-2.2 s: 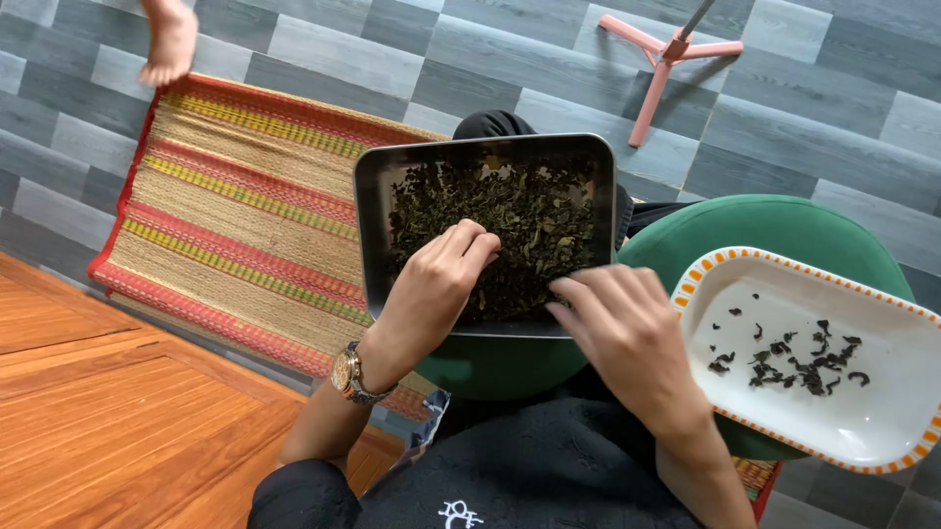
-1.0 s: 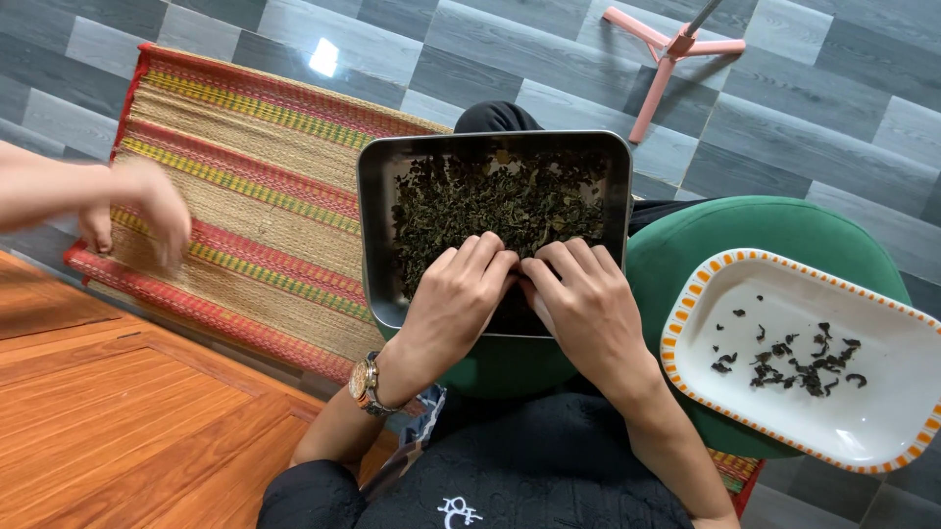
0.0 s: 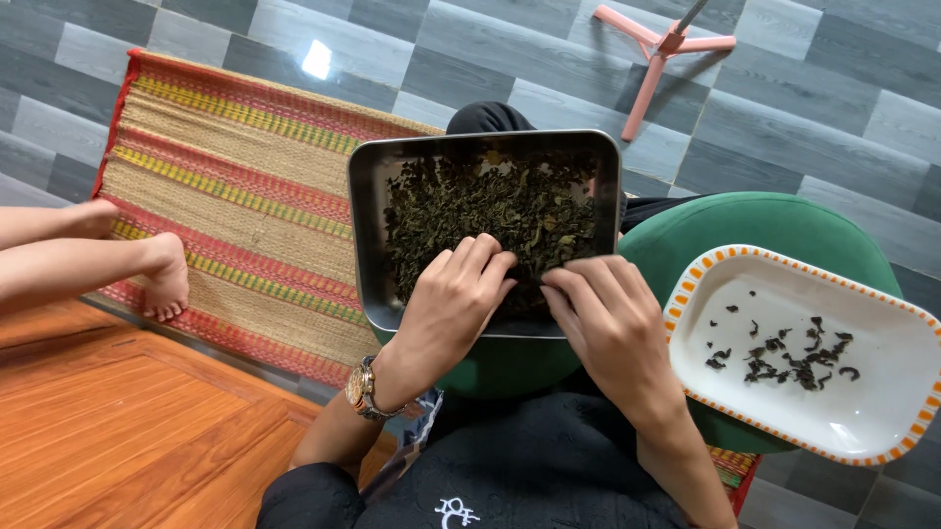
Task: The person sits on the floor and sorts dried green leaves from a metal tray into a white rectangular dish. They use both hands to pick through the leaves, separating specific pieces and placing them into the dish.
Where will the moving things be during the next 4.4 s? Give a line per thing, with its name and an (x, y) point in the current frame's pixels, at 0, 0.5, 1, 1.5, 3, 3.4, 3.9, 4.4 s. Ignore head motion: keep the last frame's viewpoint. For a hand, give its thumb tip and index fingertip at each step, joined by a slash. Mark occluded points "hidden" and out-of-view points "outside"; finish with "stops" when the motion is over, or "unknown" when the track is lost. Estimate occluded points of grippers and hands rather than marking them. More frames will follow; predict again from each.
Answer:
left hand: (512, 279)/(510, 262) (513, 278)/(507, 271) (547, 313)/(539, 300) (533, 313)/(527, 302) (472, 280)/(473, 261) (469, 274)/(470, 254) (456, 273)/(462, 257) (464, 275)/(457, 272)
right hand: (549, 277)/(545, 279) (774, 367)/(790, 355) (545, 328)/(568, 313) (536, 307)/(548, 310) (532, 273)/(533, 278) (524, 271)/(526, 278) stops

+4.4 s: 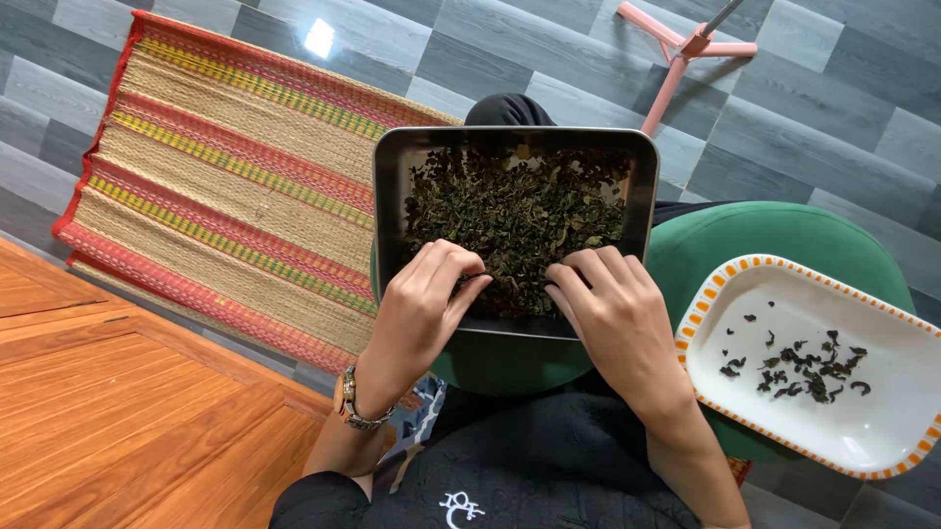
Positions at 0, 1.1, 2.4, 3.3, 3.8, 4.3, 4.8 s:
left hand: (489, 274)/(483, 271) (486, 265)/(476, 266) (529, 276)/(520, 270) (543, 283)/(537, 285) (556, 302)/(543, 288) (555, 298)/(565, 281) (549, 295)/(549, 280)
right hand: (548, 279)/(553, 275) (561, 285)/(563, 279) (558, 291)/(568, 286) (564, 288)/(558, 286) (590, 305)/(599, 310) (838, 403)/(848, 402) (632, 344)/(657, 336)

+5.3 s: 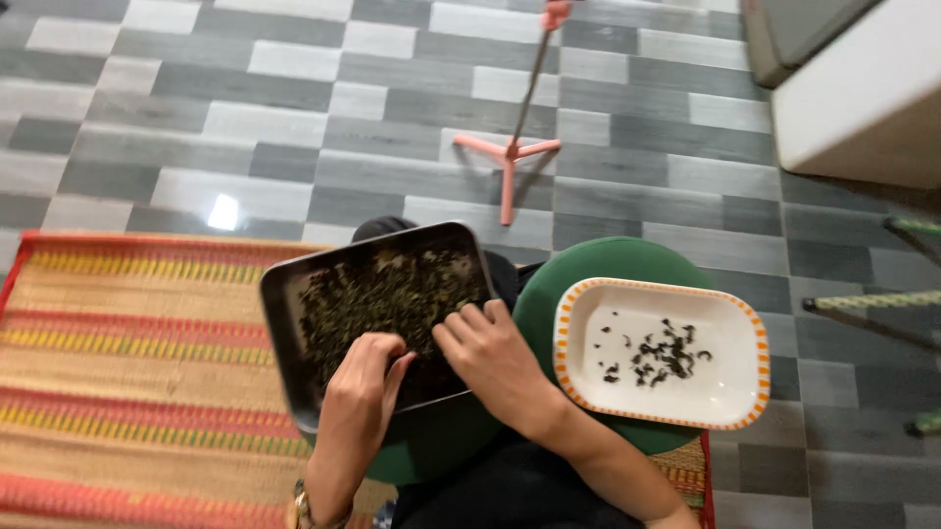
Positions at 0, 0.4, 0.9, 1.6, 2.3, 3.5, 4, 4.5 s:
left hand: (409, 356)/(402, 355) (402, 352)/(386, 348) (399, 349)/(398, 349) (430, 355)/(427, 354) (417, 342)/(415, 327) (430, 363)/(423, 360) (421, 350)/(419, 341) (403, 341)/(402, 344)
right hand: (444, 345)/(449, 344) (436, 355)/(433, 344) (435, 336)/(427, 330) (436, 353)/(426, 352) (631, 366)/(636, 353) (442, 354)/(438, 345) (436, 344)/(437, 342) (436, 349)/(437, 352)

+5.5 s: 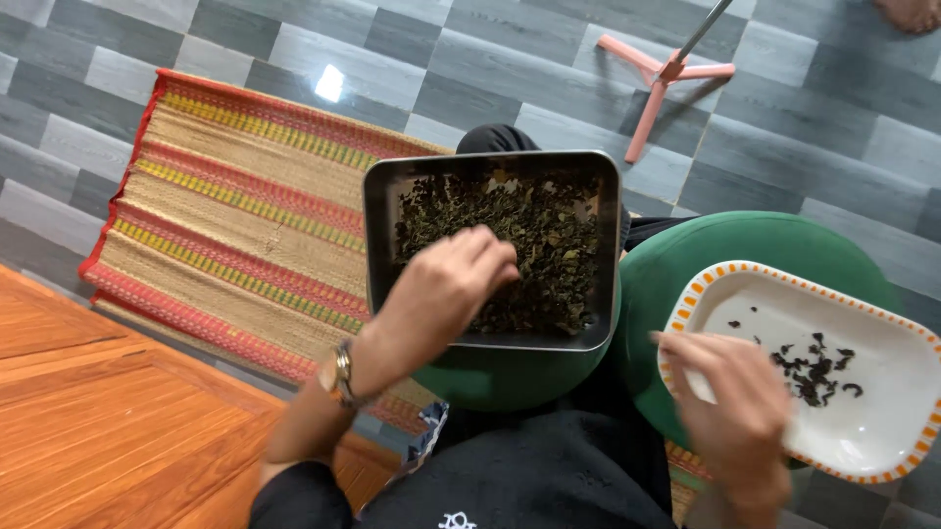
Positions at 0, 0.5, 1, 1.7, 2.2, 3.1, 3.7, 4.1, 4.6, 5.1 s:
left hand: (514, 274)/(506, 264) (502, 219)/(518, 217) (487, 211)/(508, 213) (486, 249)/(479, 240) (494, 256)/(490, 251) (522, 326)/(512, 319) (521, 307)/(519, 296) (524, 292)/(542, 283) (508, 280)/(524, 282) (525, 288)/(533, 281)
right hand: (664, 347)/(660, 340) (836, 386)/(845, 371) (760, 367)/(771, 353) (701, 353)/(703, 345) (666, 348)/(674, 339) (631, 361)/(637, 353) (819, 375)/(832, 368) (765, 364)/(782, 356) (695, 353)/(708, 346) (567, 313)/(584, 297)

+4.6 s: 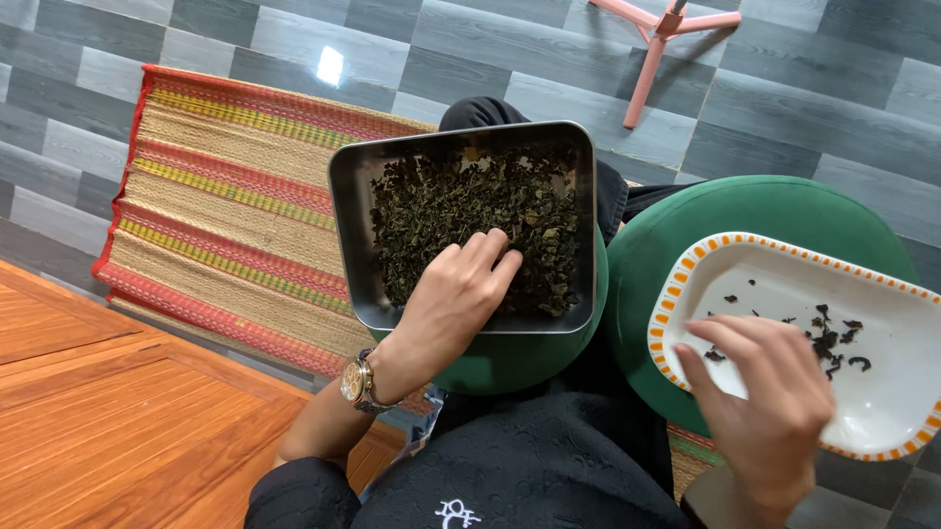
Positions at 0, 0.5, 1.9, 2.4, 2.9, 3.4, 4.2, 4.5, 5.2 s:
pile of dried green leaves: (473, 220) (470, 223) (466, 223) (457, 223) (442, 222) (451, 232) stops
small dark dried leaf piece: hidden hidden hidden hidden hidden (521, 295) (524, 297) (509, 294) (702, 346)
left hand: (486, 266)/(502, 267) (499, 274)/(508, 267) (485, 281)/(491, 285) (472, 280)/(475, 283) (464, 279)/(463, 294) (513, 301)/(507, 307) (514, 295)/(516, 295) (499, 296)/(497, 295) (472, 235)/(470, 229)
right hand: (679, 336)/(692, 328) (542, 299)/(558, 282) (712, 341)/(732, 323) (523, 300)/(533, 300) (508, 285)/(530, 307) (527, 300)/(525, 291) (525, 296)/(521, 285) (515, 299)/(509, 283) (706, 350)/(713, 344)

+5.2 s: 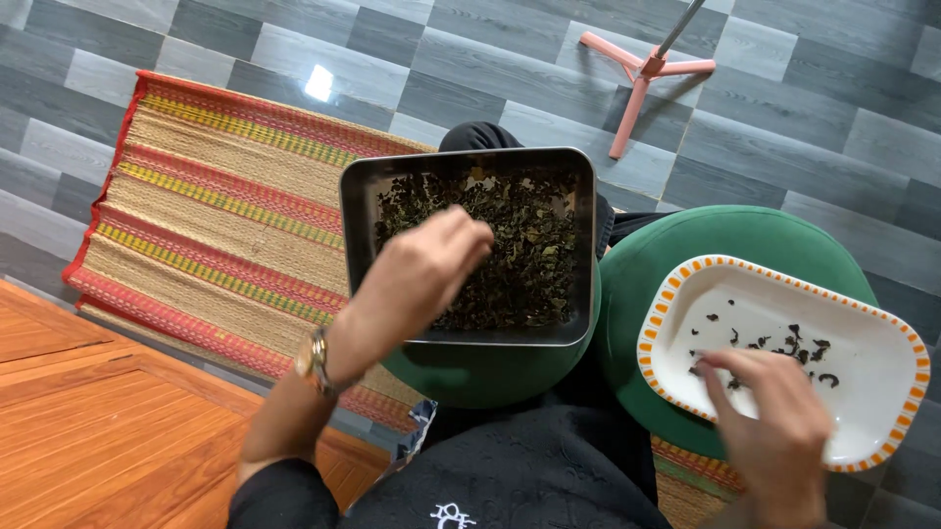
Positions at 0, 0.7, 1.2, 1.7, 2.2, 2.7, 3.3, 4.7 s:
pile of dried green leaves: (497, 253) (503, 258) (483, 238) (471, 237) (476, 248) (481, 250) (473, 248) (475, 237)
left hand: (486, 248)/(484, 242) (465, 228)/(489, 223) (516, 298)/(516, 283) (492, 284)/(484, 256) (435, 301)/(405, 244) (466, 294)/(445, 233) (471, 272)/(473, 239) (489, 269)/(485, 254)
right hand: (701, 364)/(707, 358) (706, 357)/(722, 349) (562, 320)/(560, 261) (594, 284)/(554, 264) (806, 362)/(784, 372) (801, 354)/(778, 350) (755, 341)/(752, 343) (618, 332)/(620, 325)

